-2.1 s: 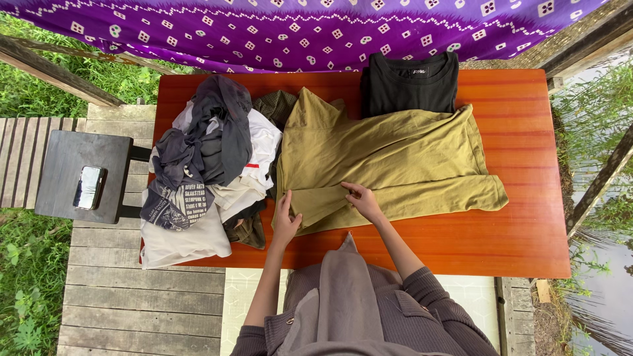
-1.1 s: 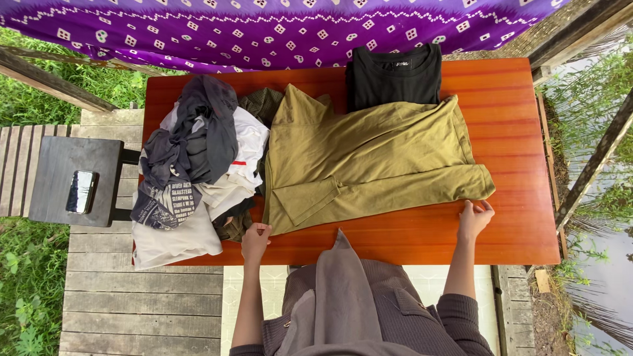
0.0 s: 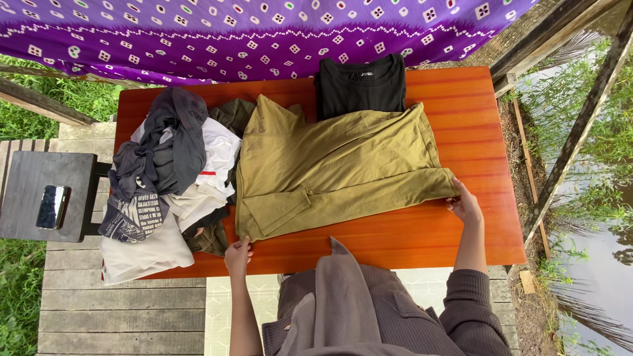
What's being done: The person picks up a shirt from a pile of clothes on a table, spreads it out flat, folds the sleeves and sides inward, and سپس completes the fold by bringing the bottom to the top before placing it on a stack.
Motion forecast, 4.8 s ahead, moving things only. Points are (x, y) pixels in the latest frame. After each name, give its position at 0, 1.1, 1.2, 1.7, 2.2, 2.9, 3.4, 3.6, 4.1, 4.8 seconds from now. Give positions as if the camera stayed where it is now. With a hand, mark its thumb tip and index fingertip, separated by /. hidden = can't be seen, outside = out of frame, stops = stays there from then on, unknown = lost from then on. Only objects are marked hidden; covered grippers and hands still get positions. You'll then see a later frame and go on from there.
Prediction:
olive green T-shirt: (339, 173) (343, 182) (345, 185) (344, 192) (345, 191) (342, 196) (343, 194) (343, 194) (342, 193) (347, 193)
left hand: (247, 237)/(241, 243) (230, 247)/(233, 243) (232, 250)/(234, 245) (227, 246)/(218, 246) (238, 208)/(239, 207) (243, 148)/(239, 143) (257, 134)/(250, 128) (260, 136)/(255, 132) (250, 131)/(250, 125) (237, 130)/(234, 135)
right hand: (453, 175)/(448, 184) (456, 193)/(457, 192) (454, 198)/(457, 199) (457, 193)/(467, 190) (449, 183)/(455, 188) (433, 133)/(446, 130) (426, 134)/(437, 130) (423, 136)/(429, 136) (421, 138)/(425, 137) (461, 135)/(456, 136)

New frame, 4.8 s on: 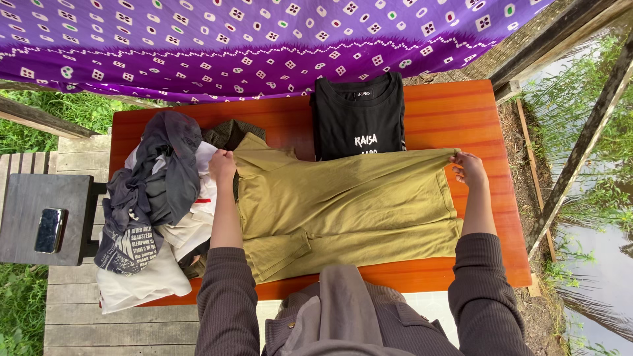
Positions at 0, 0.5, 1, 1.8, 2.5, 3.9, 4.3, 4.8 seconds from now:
olive green T-shirt: (344, 208) (343, 207) (344, 210) (344, 221) (344, 222) (344, 218) (359, 218) (365, 221)
left hand: (232, 149)/(229, 152) (252, 150)/(252, 159) (232, 172)/(238, 168) (244, 201)/(238, 209) (236, 207)/(227, 203) (237, 231)/(234, 226) (248, 214)/(245, 208) (256, 183)/(254, 196)
right hand: (457, 148)/(452, 149) (434, 147)/(432, 151) (461, 152)/(453, 150) (450, 172)/(444, 180) (462, 185)/(465, 182) (450, 207)/(452, 192) (470, 207)/(480, 192) (331, 206)/(327, 197)

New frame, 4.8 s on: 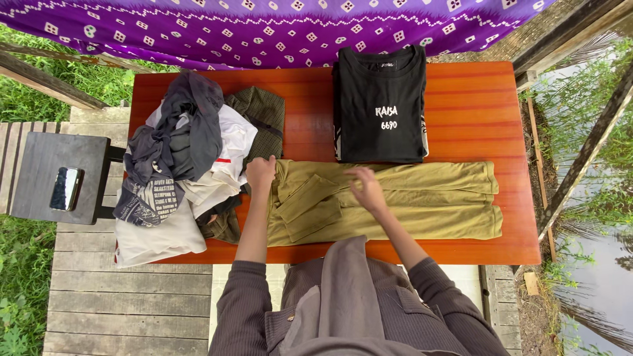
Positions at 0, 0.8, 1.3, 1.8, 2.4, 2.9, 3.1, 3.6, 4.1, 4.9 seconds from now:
left hand: (274, 155)/(271, 169) (268, 166)/(265, 168) (287, 212)/(284, 208) (299, 230)/(303, 225) (293, 218)/(301, 211) (276, 164)/(268, 168) (276, 164)/(269, 167) (275, 168)/(264, 166) (307, 242)/(310, 227) (298, 188)/(292, 191)
right hand: (348, 182)/(346, 172) (328, 195)/(328, 189) (337, 202)/(338, 196) (344, 219)/(345, 205) (338, 222)/(340, 214) (312, 230)/(311, 220) (312, 228)/(314, 224) (319, 235)/(317, 220) (338, 224)/(338, 217) (339, 190)/(345, 187)

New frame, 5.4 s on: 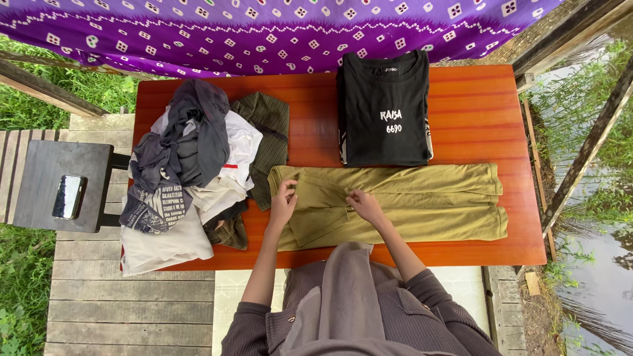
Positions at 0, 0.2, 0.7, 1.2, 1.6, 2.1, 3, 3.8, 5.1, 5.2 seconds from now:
olive green T-shirt: (387, 204) (385, 204) (385, 207) (384, 207) (384, 205) (382, 204) (378, 204) (374, 206) (374, 211) (373, 211)
left hand: (297, 193)/(297, 182) (295, 193)/(298, 180) (294, 199)/(292, 179) (283, 190)/(279, 177) (274, 177)/(269, 166) (268, 172)/(260, 168) (347, 189)/(349, 188) (365, 196)/(365, 194) (326, 182)/(323, 171) (326, 182)/(323, 171)
right hand: (347, 197)/(350, 194) (349, 196)/(352, 186) (349, 200)/(346, 196) (347, 204)/(345, 199) (348, 206)/(348, 198) (359, 202)/(359, 195) (388, 189)/(395, 187) (411, 196)/(416, 194) (502, 173)/(486, 183) (489, 172)/(482, 183)

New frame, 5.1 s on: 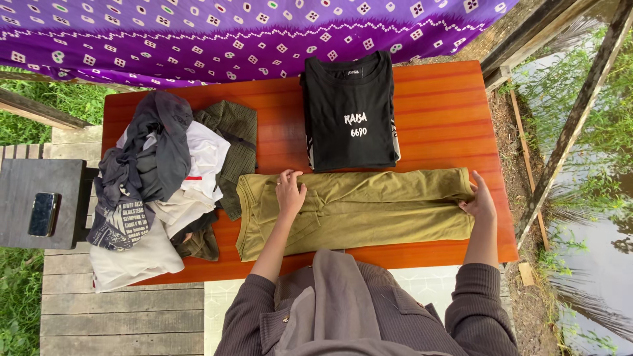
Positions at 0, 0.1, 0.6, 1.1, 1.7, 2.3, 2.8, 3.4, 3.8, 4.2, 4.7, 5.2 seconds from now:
left hand: (303, 184)/(299, 173) (303, 184)/(299, 173) (303, 184)/(299, 174) (304, 186)/(300, 175) (354, 204)/(354, 183) (351, 206)/(350, 187) (239, 193)/(225, 181) (264, 196)/(248, 186) (253, 181)/(233, 176) (244, 177)/(234, 174) (245, 194)/(235, 185) (280, 202)/(278, 195)
right hand: (473, 166)/(459, 177) (461, 166)/(455, 177) (459, 174)/(461, 175) (474, 159)/(470, 164) (365, 199)/(372, 179) (433, 183)/(450, 168) (428, 185)/(447, 168) (453, 177)/(477, 169) (469, 180)/(478, 183) (454, 167)/(463, 171) (450, 181)/(465, 184) (445, 181)/(456, 180)

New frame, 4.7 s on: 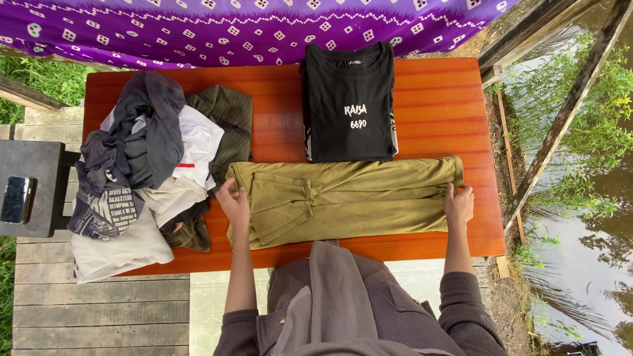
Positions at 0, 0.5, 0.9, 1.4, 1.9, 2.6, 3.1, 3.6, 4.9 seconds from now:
olive green T-shirt: (344, 200) (342, 202) (331, 202) (332, 202) (335, 205) (334, 204) (330, 204) (319, 203) (302, 204)
left hand: (243, 188)/(232, 179) (278, 197)/(277, 190) (311, 195)/(312, 189) (374, 204)/(377, 202) (403, 249)/(416, 236) (402, 251)/(412, 246) (420, 232)/(406, 202) (399, 217)/(392, 200) (289, 228)/(278, 225)
right hand: (449, 181)/(464, 184) (446, 181)/(456, 180) (388, 207)/(397, 193) (412, 196)/(419, 191) (429, 157)/(433, 151) (433, 162)/(445, 161) (412, 177)/(424, 172) (387, 170)/(397, 161) (280, 175)/(287, 171)

